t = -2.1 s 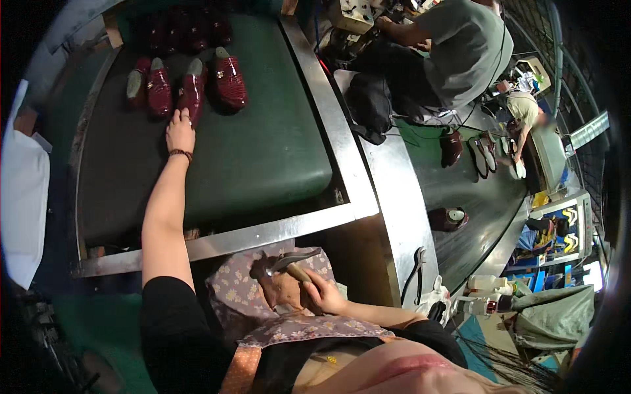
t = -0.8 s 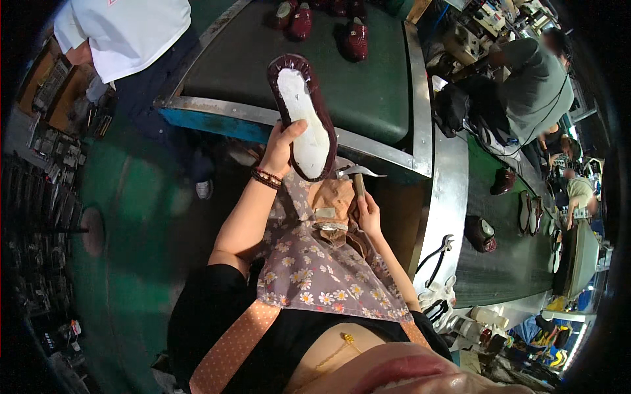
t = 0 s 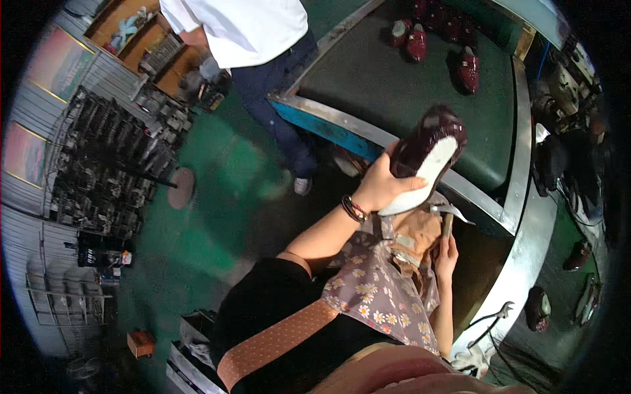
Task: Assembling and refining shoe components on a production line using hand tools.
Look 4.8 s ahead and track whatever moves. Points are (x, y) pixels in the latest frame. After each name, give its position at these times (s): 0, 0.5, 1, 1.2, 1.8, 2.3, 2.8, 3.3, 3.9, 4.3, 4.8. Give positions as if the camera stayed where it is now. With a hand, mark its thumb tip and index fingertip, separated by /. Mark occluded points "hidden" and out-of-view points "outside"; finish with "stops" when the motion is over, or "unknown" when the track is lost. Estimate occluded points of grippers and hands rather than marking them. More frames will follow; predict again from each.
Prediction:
burgundy patent loafer: (425, 161) (393, 245) (407, 230) (404, 231) (408, 234) (407, 239) (400, 231) (393, 227) (394, 225) (399, 227) (404, 229)
burgundy patent loafer: (537, 308) (537, 308) (537, 308) (537, 308) (537, 308) (537, 308) (537, 308) (533, 290) (530, 299) (536, 250) (527, 214)
wooden-handled cobbler's hammer: (447, 227) (505, 274) (499, 268) (494, 268) stops
metal lasting pliers: (492, 321) (492, 321) (492, 321) (497, 296) (493, 301) (458, 212) (510, 275) (508, 277) (508, 277) (502, 282) (496, 288)
left hand: (422, 185)/(410, 148) (389, 256)/(380, 230) (423, 227)/(428, 205) (426, 221)/(428, 204) (421, 217)/(421, 204) (425, 221)/(422, 212) (409, 212)/(407, 206) (405, 207)/(402, 200) (403, 206)/(401, 200) (408, 208)/(406, 202) (412, 215)/(411, 207)
right hand: (443, 238)/(441, 231) (496, 282)/(506, 275) (493, 284)/(500, 281) (491, 308)/(493, 313) (500, 309)/(497, 309) (442, 227)/(444, 227) (496, 300)/(494, 307) (550, 280)/(535, 306) (518, 327)/(528, 307) (539, 278)/(542, 259) (528, 244)/(530, 240)

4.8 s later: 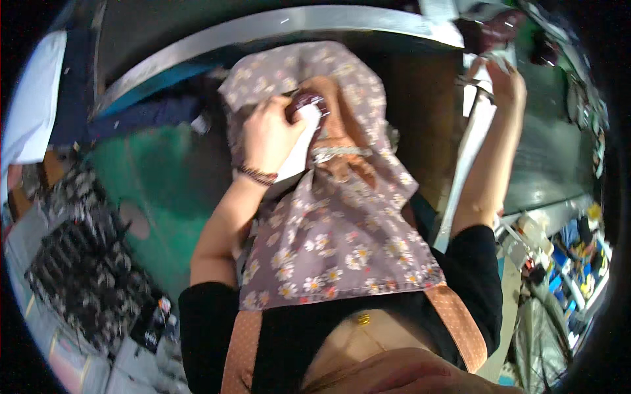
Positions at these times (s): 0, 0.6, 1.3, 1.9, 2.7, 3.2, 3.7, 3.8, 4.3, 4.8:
burgundy patent loafer: (301, 141) (308, 143) (326, 138) (309, 160) (308, 161) (310, 159) (307, 164) stops
metal lasting pliers: (492, 176) (481, 170) (345, 140) (334, 136) (343, 134) (336, 135) (333, 133) (336, 133) (339, 142) (338, 140)
left hand: (298, 114)/(291, 104) (307, 109)/(301, 105) (341, 130)/(314, 82) (306, 111)/(324, 107) (307, 113)/(323, 106) (313, 113)/(322, 102) (313, 116)/(323, 107) (311, 116)/(320, 105) (305, 121)/(313, 109) (310, 121)/(313, 107)
right hand: (500, 69)/(499, 61) (488, 170)/(494, 178) (433, 152)/(426, 144) (375, 153)/(392, 160) (371, 153)/(380, 167) (360, 158)/(369, 155) (362, 159)/(377, 169) (357, 160)/(368, 163) (357, 166)/(360, 177) (354, 165)/(366, 164)

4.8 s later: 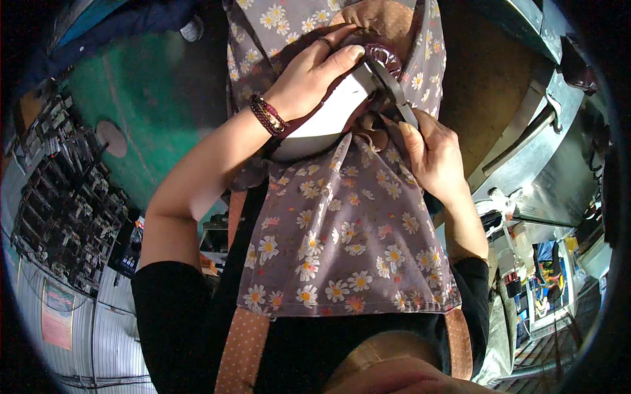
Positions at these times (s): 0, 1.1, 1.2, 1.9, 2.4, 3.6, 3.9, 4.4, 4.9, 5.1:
burgundy patent loafer: (332, 106) (343, 110) (342, 110) (332, 105) (334, 104) (328, 107) (331, 96) (354, 16) outside outside
wooden-handled cobbler's hammer: (527, 134) (527, 134) (527, 134) (527, 134) (527, 134) (527, 134) (527, 134) (527, 134) (546, 133) (544, 126)
metal lasting pliers: (393, 92) (446, 128) (476, 158) (392, 111) (389, 98) (384, 96) (411, 74) (545, 201) (535, 192) (530, 188)
left hand: (358, 51)/(358, 30) (369, 74)/(362, 31) (369, 74)/(362, 32) (363, 59)/(376, 39) (369, 76)/(360, 21) (357, 108)/(370, 31) (362, 94)/(372, 24) (361, 46)/outside outside outside
right hand: (398, 126)/(411, 127) (416, 135)/(424, 125) (417, 132)/(422, 123) (405, 113)/(419, 116) (414, 108)/(422, 103) (402, 111)/(418, 112) (407, 93)/(421, 99) (515, 164)/(516, 167) (529, 134)/(535, 139) (527, 118)/(536, 126)

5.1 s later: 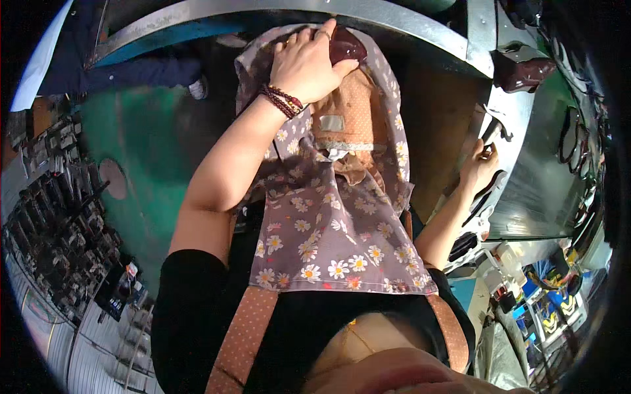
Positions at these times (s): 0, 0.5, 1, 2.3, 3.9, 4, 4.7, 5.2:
burgundy patent loafer: (333, 53) (317, 63) (312, 70) (316, 71) (319, 73) (319, 73) (324, 136) (330, 143)
wooden-handled cobbler's hammer: (488, 138) (449, 125) (382, 78) (378, 76) (399, 75) (409, 81) (426, 120) (391, 95)
left hand: (348, 62)/(326, 18) (324, 88)/(308, 34) (307, 103)/(286, 52) (311, 100)/(293, 51) (316, 96)/(299, 47) (317, 97)/(300, 48) (305, 132)/(325, 130) (325, 160)/(320, 129)
right hand: (479, 141)/(491, 145) (443, 144)/(453, 125) (410, 103)/(408, 67) (406, 98)/(399, 69) (414, 102)/(413, 73) (417, 101)/(418, 70) (421, 136)/(433, 112) (375, 126)/(377, 96)

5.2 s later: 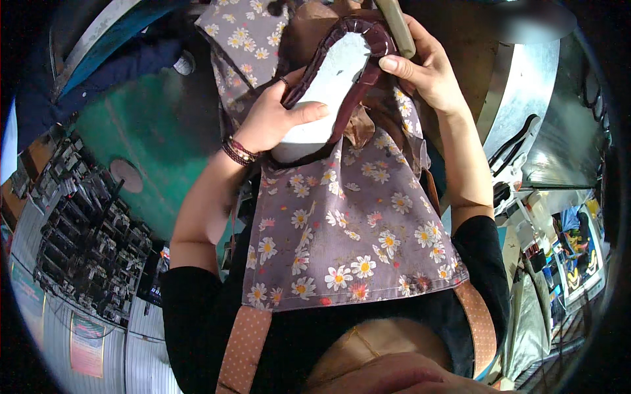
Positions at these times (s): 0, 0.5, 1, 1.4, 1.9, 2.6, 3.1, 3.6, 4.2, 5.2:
burgundy patent loafer: (330, 91) (338, 90) (330, 82) (334, 82) (335, 82) (331, 85) (336, 68) (288, 42) (304, 40) (322, 36)
wooden-handled cobbler's hammer: (396, 22) (420, 19) (426, 88) (452, 76) (477, 116) (411, 94) (457, 92) (463, 54) (486, 56) (334, 108)
left hand: (327, 112)/(316, 75) (338, 108)/(325, 69) (328, 92)/(324, 68) (332, 92)/(330, 71) (328, 91)/(331, 76) (325, 90)/(329, 81) (333, 98)/(299, 38) (302, 76)/(233, 21) (283, 79)/(250, 24) (299, 85)/(267, 53)
right hand: (383, 62)/(379, 26) (410, 23)/(409, 5) (429, 115)/(426, 84) (458, 106)/(456, 71) (454, 131)/(460, 99) (425, 125)/(418, 104) (448, 131)/(454, 107) (449, 92)/(463, 56) (460, 93)/(472, 60) (362, 135)/(331, 109)

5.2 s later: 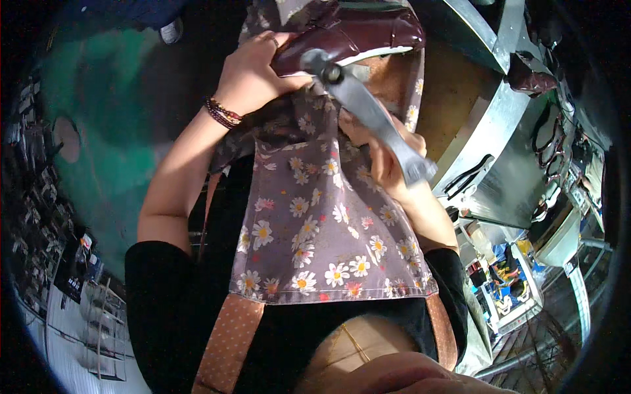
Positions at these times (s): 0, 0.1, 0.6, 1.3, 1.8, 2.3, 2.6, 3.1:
burgundy patent loafer: (347, 39) (350, 41) (346, 35) (354, 38) (362, 39) (358, 33) (352, 34) (352, 7)
wooden-handled cobbler's hammer: (355, 103) (344, 112) (339, 107) (475, 100) (392, 61) (449, 68) (450, 71) (454, 52)
left hand: (304, 76)/(287, 34) (297, 75)/(293, 33) (289, 76)/(287, 39) (300, 56)/(311, 10) (302, 55)/(311, 16) (307, 48)/(313, 11) (299, 47)/(305, 11) (300, 35)/(302, 4)
right hand: (364, 138)/(365, 101) (355, 140)/(348, 106) (351, 139)/(349, 101) (436, 131)/(454, 107) (395, 102)/(395, 73) (430, 100)/(442, 69) (432, 99)/(450, 70) (451, 80)/(463, 54)

